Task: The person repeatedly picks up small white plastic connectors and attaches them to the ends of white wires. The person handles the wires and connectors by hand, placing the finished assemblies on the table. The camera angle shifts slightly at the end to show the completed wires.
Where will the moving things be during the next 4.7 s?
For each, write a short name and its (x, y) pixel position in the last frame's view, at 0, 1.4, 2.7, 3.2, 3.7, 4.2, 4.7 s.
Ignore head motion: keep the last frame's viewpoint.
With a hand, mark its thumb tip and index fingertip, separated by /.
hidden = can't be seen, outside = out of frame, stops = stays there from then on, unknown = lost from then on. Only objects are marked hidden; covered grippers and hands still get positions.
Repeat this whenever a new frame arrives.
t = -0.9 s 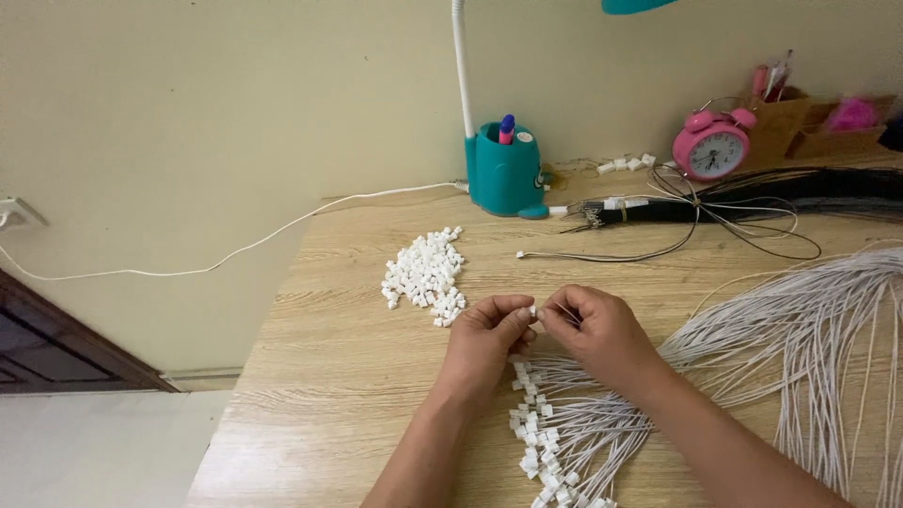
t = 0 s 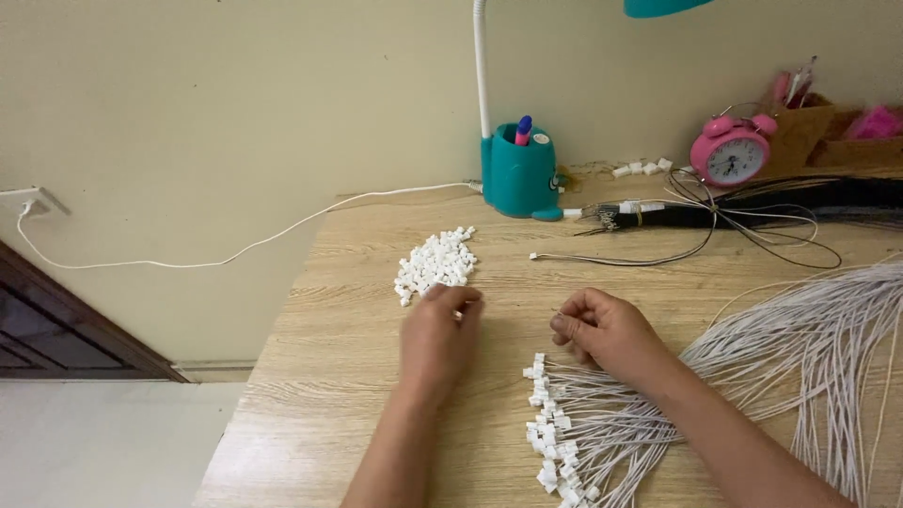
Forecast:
left hand: (477, 306)/(479, 297) (525, 315)/(526, 298) (524, 308)/(536, 313) (525, 307)/(537, 313) (529, 309)/(538, 314) (533, 308)/(541, 314) (539, 306)/(548, 311)

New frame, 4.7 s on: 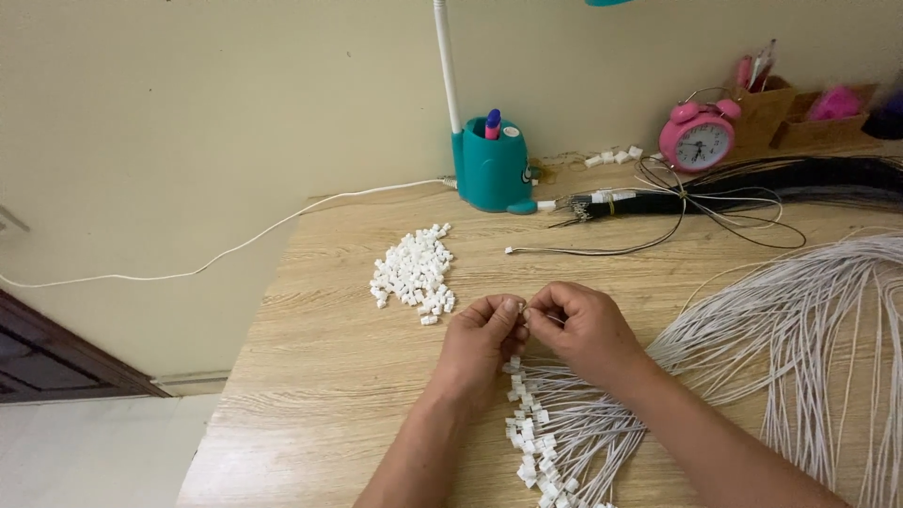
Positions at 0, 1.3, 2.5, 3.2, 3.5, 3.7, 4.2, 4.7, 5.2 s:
bunch of white wires without connectors: (801, 370) (801, 370) (891, 492) outside outside outside (901, 450) (796, 346) (723, 370)
left hand: (514, 302)/(524, 306) outside outside outside outside outside outside (823, 476)/(672, 337) (730, 379)/(752, 370)
right hand: (528, 313)/(533, 321) outside/(884, 370) outside outside outside outside outside (728, 393)/(694, 397) (732, 468)/(679, 302)

